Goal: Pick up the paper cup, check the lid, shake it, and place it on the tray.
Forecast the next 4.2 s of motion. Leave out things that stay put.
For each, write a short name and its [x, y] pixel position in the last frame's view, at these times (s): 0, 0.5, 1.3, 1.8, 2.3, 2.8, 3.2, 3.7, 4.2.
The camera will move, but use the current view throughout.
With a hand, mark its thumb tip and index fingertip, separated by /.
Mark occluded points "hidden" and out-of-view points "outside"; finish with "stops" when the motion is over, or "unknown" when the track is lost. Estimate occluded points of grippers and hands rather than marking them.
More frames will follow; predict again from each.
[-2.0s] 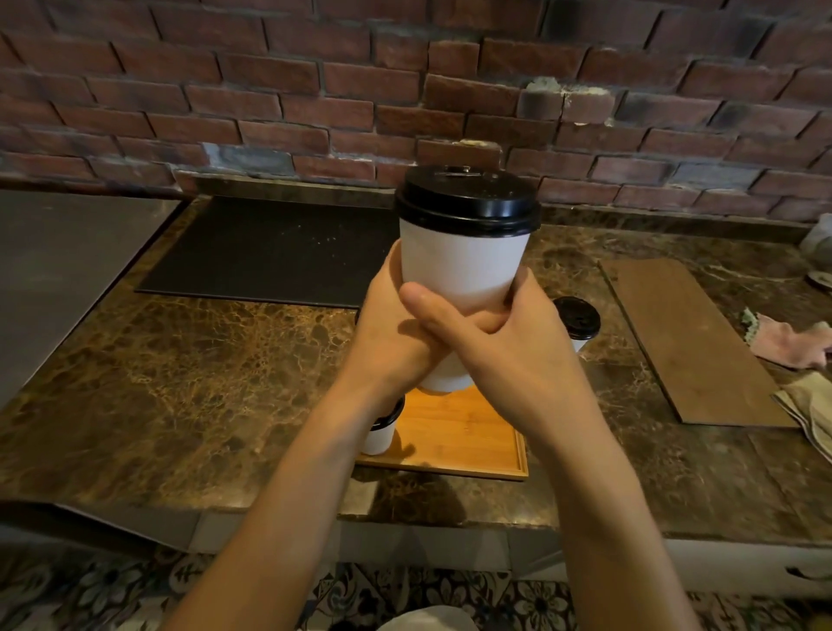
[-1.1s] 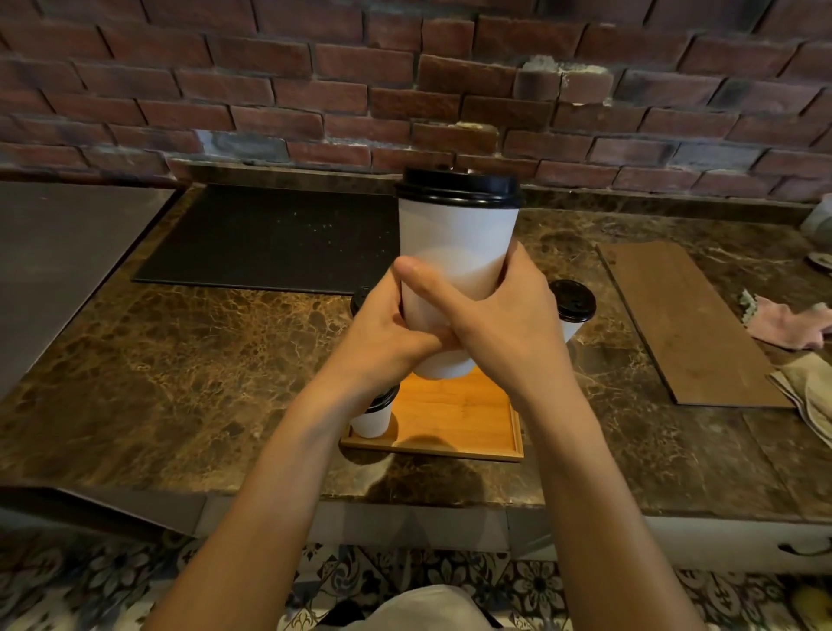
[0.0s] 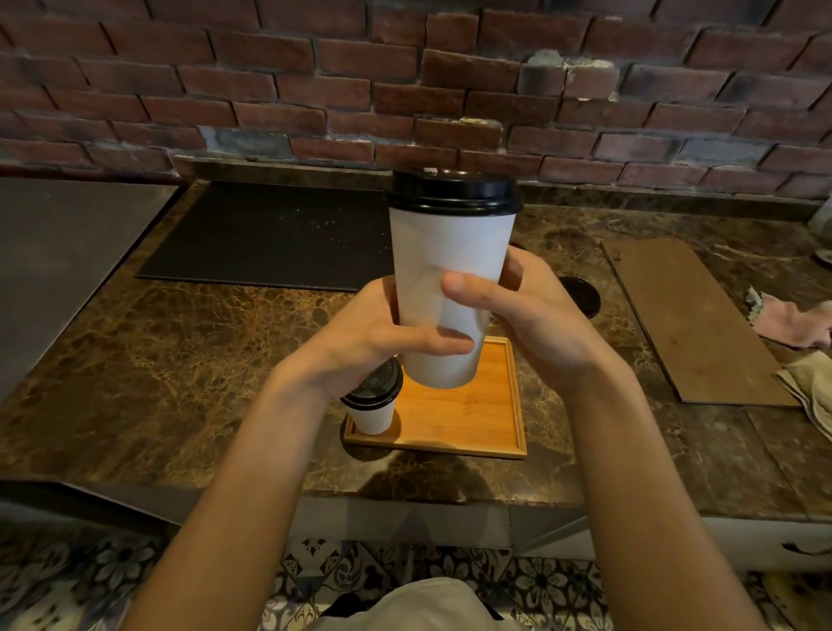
white paper cup with black lid: [449, 271] [453, 245] [462, 237] [467, 247] [459, 234] [454, 228] [455, 242] [447, 251] [445, 241]
left hand: [466, 340]/[482, 269] [474, 317]/[463, 259] [475, 310]/[478, 256] [462, 317]/[489, 257] [476, 309]/[472, 247] [473, 304]/[467, 245] [465, 312]/[481, 256] [462, 329]/[472, 270] [469, 311]/[452, 250]
right hand: [441, 284]/[432, 248] [408, 254]/[458, 213] [431, 251]/[453, 202] [457, 267]/[443, 220] [419, 249]/[452, 191] [402, 239]/[463, 188] [427, 259]/[442, 206] [418, 272]/[433, 216] [400, 248]/[456, 203]

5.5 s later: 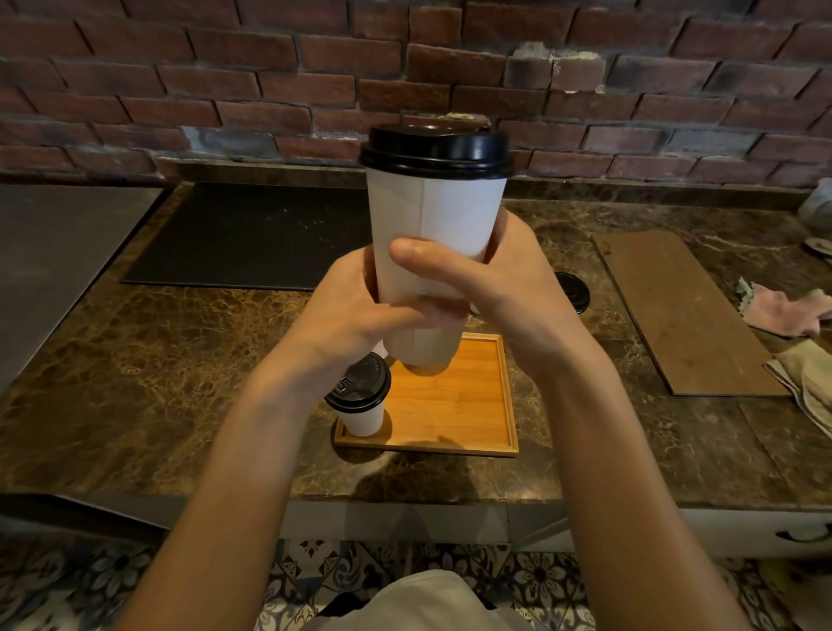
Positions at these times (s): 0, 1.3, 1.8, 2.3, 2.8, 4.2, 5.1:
white paper cup with black lid: [430, 242] [434, 243] [441, 230] [446, 222] [438, 240] [447, 212] [431, 218]
left hand: [450, 315]/[445, 253] [458, 315]/[457, 252] [457, 307]/[436, 242] [465, 311]/[445, 233] [460, 324]/[464, 249] [469, 309]/[454, 232] [452, 281]/[441, 238]
right hand: [401, 253]/[420, 198] [412, 254]/[418, 204] [386, 237]/[453, 187] [400, 236]/[445, 173] [419, 258]/[422, 201] [406, 233]/[451, 170] [367, 235]/[445, 175]

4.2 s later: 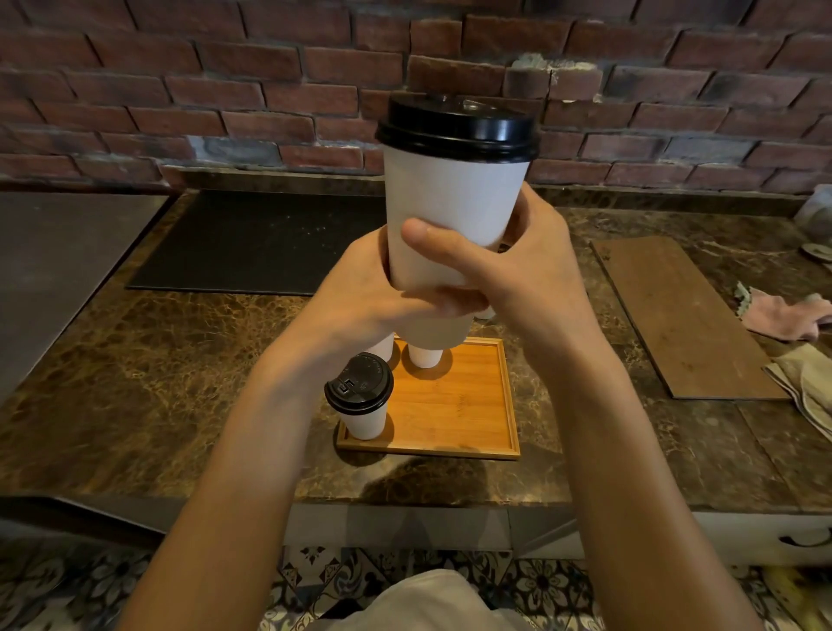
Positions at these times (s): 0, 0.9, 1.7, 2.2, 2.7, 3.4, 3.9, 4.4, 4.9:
white paper cup with black lid: [449, 216] [433, 221] [450, 218] [437, 241] [432, 227] [439, 212] [436, 237] [439, 238] [449, 223]
left hand: [470, 309]/[455, 235] [454, 282]/[443, 240] [470, 310]/[464, 244] [464, 313]/[461, 253] [442, 294]/[432, 242] [462, 295]/[458, 242] [458, 311]/[460, 250] [455, 305]/[439, 247] [457, 297]/[455, 249]
right hand: [410, 235]/[452, 176] [372, 237]/[447, 180] [414, 236]/[440, 188] [413, 256]/[424, 210] [380, 241]/[453, 196] [410, 228]/[446, 184] [424, 256]/[424, 219] [397, 251]/[444, 204] [417, 242]/[440, 199]

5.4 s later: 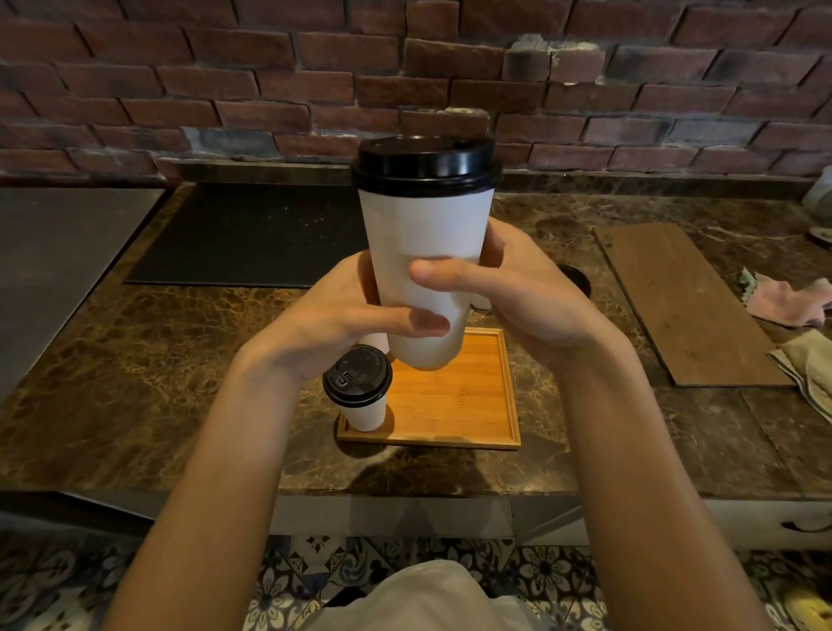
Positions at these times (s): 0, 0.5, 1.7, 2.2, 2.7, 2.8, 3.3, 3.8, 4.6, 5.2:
white paper cup with black lid: [426, 245] [419, 234] [422, 214] [470, 245] [474, 327] [472, 340] [456, 377] [435, 381] [427, 390] [427, 390]
left hand: [439, 321]/[461, 249] [433, 311]/[446, 242] [433, 308]/[422, 224] [320, 291]/[302, 262] [312, 385]/[300, 363] [317, 396]/[305, 374] [321, 413]/[307, 390] [318, 411]/[306, 393] [318, 406]/[307, 391] [321, 412]/[307, 390]
right hand: [415, 273]/[408, 223] [401, 261]/[404, 208] [384, 247]/[433, 176] [433, 274]/[493, 201] [442, 353]/[486, 298] [442, 366]/[483, 315] [431, 399]/[463, 354] [404, 407]/[443, 359] [458, 396]/[480, 352] [460, 284]/[512, 270]

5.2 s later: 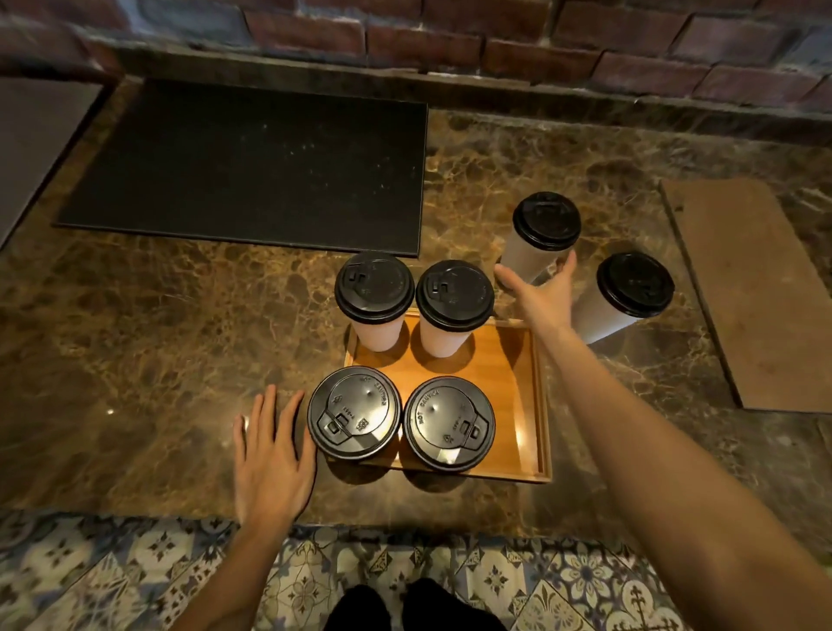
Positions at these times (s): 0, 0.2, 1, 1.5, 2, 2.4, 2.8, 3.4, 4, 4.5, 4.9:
white paper cup with black lid: [537, 241] [536, 240] [555, 186] [611, 301] hidden outside [509, 591] hidden hidden hidden hidden
left hand: [309, 429]/[292, 393] [311, 432]/[291, 396] [308, 425]/[291, 388] [309, 423]/[295, 393] [244, 416]/[253, 386] outside/[411, 469] outside/[462, 462] outside outside/[509, 565] outside/[517, 551] outside/[448, 430]
right hand: [497, 266]/[567, 248] [502, 254]/[559, 239] [518, 207]/[588, 172] [521, 381]/[627, 182] outside/[597, 533] outside/[674, 517] unknown

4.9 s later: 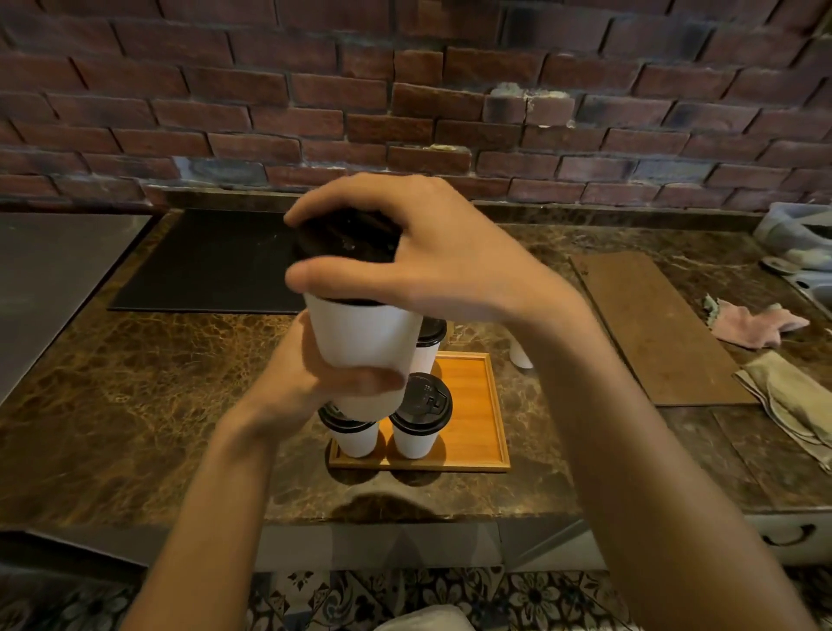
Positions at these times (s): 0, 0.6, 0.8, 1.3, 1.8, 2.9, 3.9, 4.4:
white paper cup with black lid: [361, 312] [362, 299] [355, 311] [367, 308] [359, 260] [367, 269] [386, 249] [399, 241]
left hand: [396, 383]/[395, 292] [407, 359]/[385, 273] [415, 347]/[360, 259] [400, 366]/[398, 277] [426, 309]/[354, 218] [404, 345]/[394, 257] [411, 311]/[398, 256] [417, 301]/[394, 239]
right hand: [298, 257]/[293, 213] [288, 218]/[318, 191] [262, 234]/[296, 195] [306, 234]/[286, 206] [275, 139]/[274, 154] [317, 187]/[299, 136] [337, 254]/[395, 223] [363, 239]/[408, 209]

